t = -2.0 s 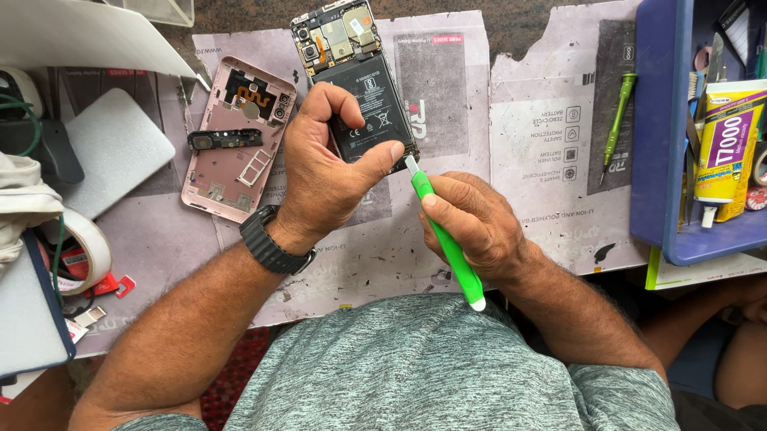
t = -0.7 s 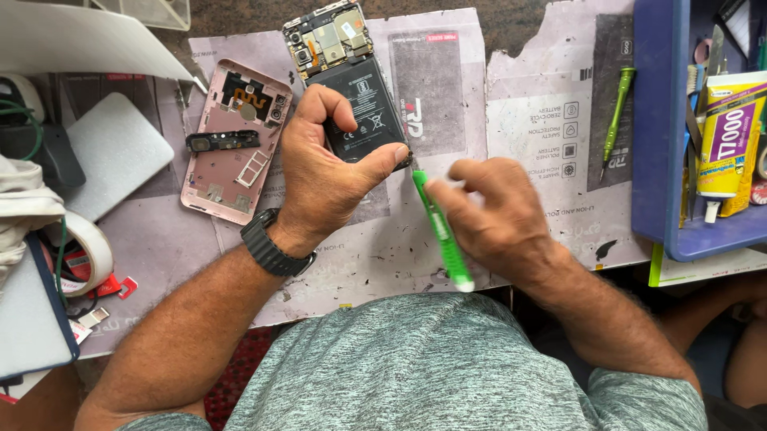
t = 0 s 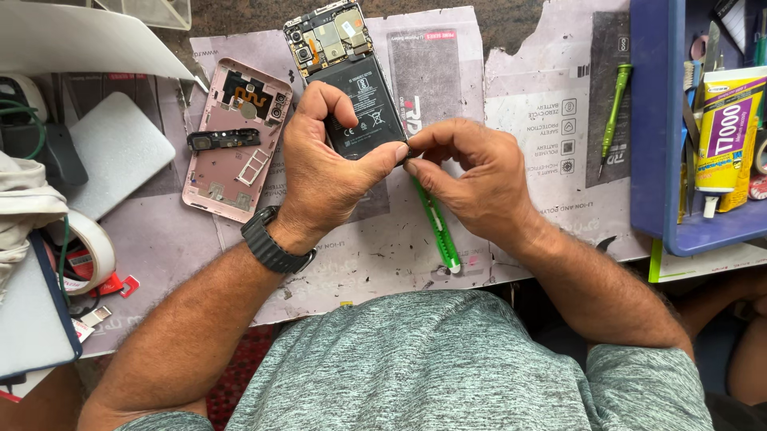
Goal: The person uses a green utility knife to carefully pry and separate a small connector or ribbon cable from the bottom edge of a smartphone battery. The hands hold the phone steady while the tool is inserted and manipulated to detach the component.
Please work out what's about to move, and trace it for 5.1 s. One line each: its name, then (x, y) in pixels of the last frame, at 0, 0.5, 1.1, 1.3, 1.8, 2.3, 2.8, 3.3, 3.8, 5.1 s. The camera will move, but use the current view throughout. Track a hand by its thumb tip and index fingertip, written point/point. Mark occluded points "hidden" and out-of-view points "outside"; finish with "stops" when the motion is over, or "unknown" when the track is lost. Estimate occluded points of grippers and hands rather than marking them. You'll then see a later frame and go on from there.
left hand: (400, 146)/(351, 123) (397, 148)/(352, 117) (399, 148)/(355, 117) (400, 151)/(357, 119) (406, 152)/(360, 124) (407, 152)/(359, 126) (402, 148)/(352, 130) (386, 144)/(356, 132) (384, 145)/(365, 138) (373, 135)/(354, 124)
right hand: (413, 165)/(414, 145) (415, 164)/(414, 138) (414, 163)/(415, 150) (413, 162)/(415, 149) (415, 161)/(421, 152) (419, 160)/(420, 150) (419, 154)/(429, 148) (473, 116)/(477, 105) (475, 127)/(478, 103) (429, 200)/(439, 178)

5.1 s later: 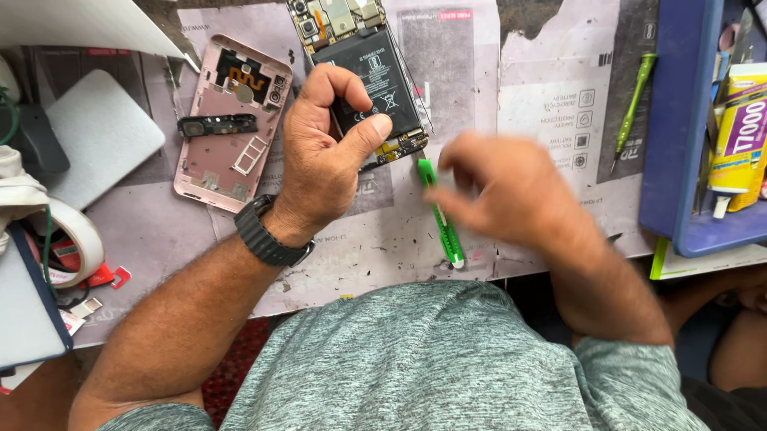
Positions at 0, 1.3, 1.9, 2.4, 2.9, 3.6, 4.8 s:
green utility knife: (440, 212) (477, 231) (478, 224) (478, 222) (478, 225) (477, 236) (478, 220)
opened smartphone with exposed battery: (357, 75) (360, 76) (358, 76) (359, 77) (361, 77) (365, 83) (370, 85)
left hand: (382, 122)/(362, 110) (387, 110)/(367, 102) (385, 118)/(365, 106) (386, 120)/(364, 106) (388, 119)/(366, 105) (387, 124)/(371, 107) (394, 124)/(378, 108)
right hand: (437, 192)/(449, 169) (442, 215)/(444, 205) (439, 211)/(435, 204) (441, 209)/(438, 203) (440, 210)/(436, 205) (443, 225)/(439, 213) (440, 202)/(437, 195)

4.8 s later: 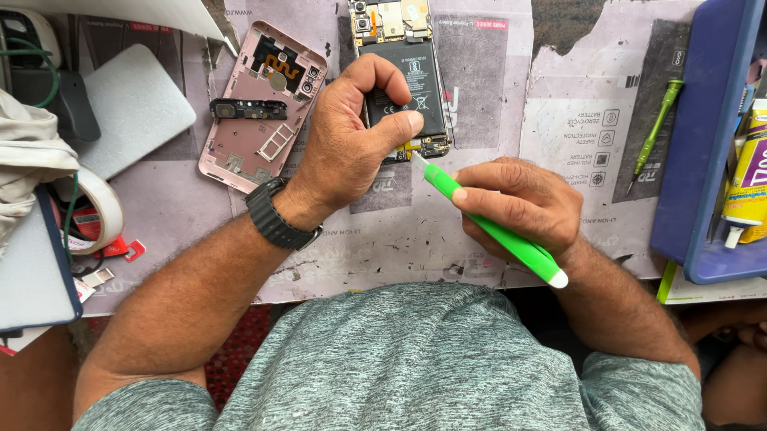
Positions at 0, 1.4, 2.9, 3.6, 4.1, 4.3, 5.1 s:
green utility knife: (491, 223) (464, 234) (506, 224) (503, 223) (503, 217) (539, 204) (586, 164)
left hand: (418, 120)/(404, 102) (413, 124)/(401, 107) (385, 123)/(395, 111) (387, 129)/(398, 119) (387, 129)/(402, 116) (385, 129)/(402, 116) (429, 156)/(397, 123)
right hand: (455, 201)/(457, 193) (448, 219)/(444, 212) (468, 200)/(478, 197) (463, 204)/(469, 195) (464, 199)/(473, 187) (501, 190)/(508, 173) (538, 168)/(546, 143)

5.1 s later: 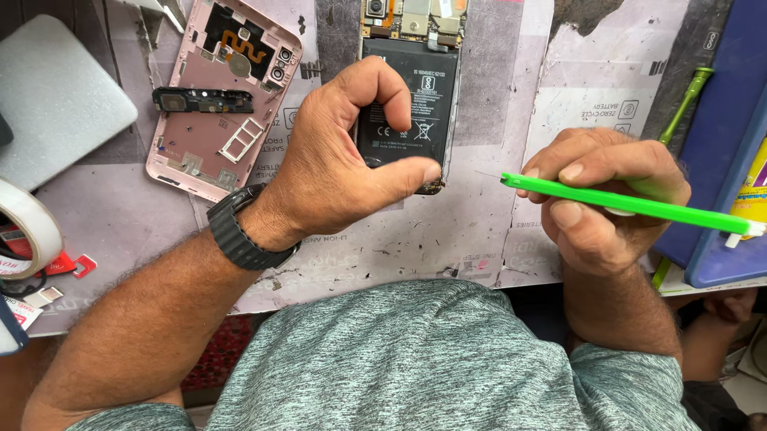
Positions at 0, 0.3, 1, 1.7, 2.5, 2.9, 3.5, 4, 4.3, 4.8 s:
green utility knife: (623, 202) (609, 206) (592, 209) (542, 228) (564, 198) (569, 172) (556, 155) (563, 160) (557, 156) (560, 150)
opened smartphone with exposed battery: (407, 89) (403, 82) (398, 71) (379, 64) (381, 63) (385, 64) (394, 64) (392, 70) (390, 73) (394, 66)
left hand: (433, 170)/(397, 128) (435, 160)/(399, 122) (434, 148)/(395, 116) (436, 135)/(390, 117) (437, 136)/(390, 115) (437, 138)/(392, 116) (439, 140)/(393, 117) (427, 127)/(393, 115) (398, 121)/(391, 116) (398, 122)/(393, 118)
right hand: (563, 197)/(577, 169) (548, 199)/(562, 171) (533, 194)/(553, 169) (488, 193)/(519, 180) (514, 182)/(532, 160) (538, 165)/(538, 152) (540, 150)/(537, 149) (538, 155)/(538, 153) (537, 152)/(535, 149) (541, 146)/(539, 144)

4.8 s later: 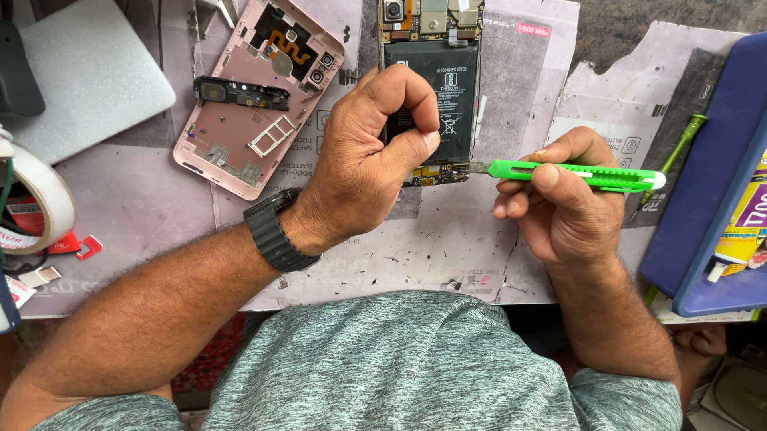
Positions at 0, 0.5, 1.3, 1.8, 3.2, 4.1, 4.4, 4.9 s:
green utility knife: (568, 175) (569, 175) (570, 185) (568, 181) (569, 188) (571, 193) (578, 193) (516, 289)
left hand: (425, 136)/(422, 132) (427, 136)/(424, 132) (425, 134)/(423, 129) (426, 135)/(422, 128) (425, 135)/(423, 130) (426, 136)/(425, 129) (425, 137)/(425, 126) (434, 140)/(438, 122)
right hand: (550, 170)/(548, 168) (552, 169)/(550, 169) (545, 184)/(546, 174) (541, 185)/(545, 171) (535, 193)/(542, 176) (535, 198)/(543, 175) (545, 191)/(550, 175) (491, 278)/(500, 250)

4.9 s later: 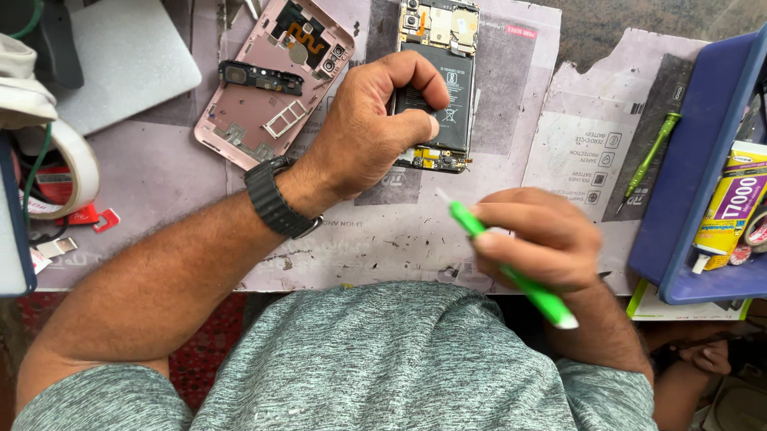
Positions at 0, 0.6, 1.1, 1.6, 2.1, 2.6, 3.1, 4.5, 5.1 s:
green utility knife: (508, 260) (482, 252) (481, 251) (480, 250) (495, 239) (477, 242) (475, 243) (462, 242) (457, 238)
left hand: (432, 124)/(436, 109) (427, 125)/(442, 104) (427, 123)/(443, 102) (430, 124)/(444, 103) (433, 121)/(444, 93) (433, 123)/(446, 89) stops
right hand: (485, 252)/(493, 222) (449, 238)/(457, 229) (447, 238)/(455, 228) (445, 235)/(452, 224) (457, 212)/(471, 202) (455, 222)/(453, 214) (454, 225)/(452, 217) (445, 223)/(446, 214) (442, 222)/(442, 218)

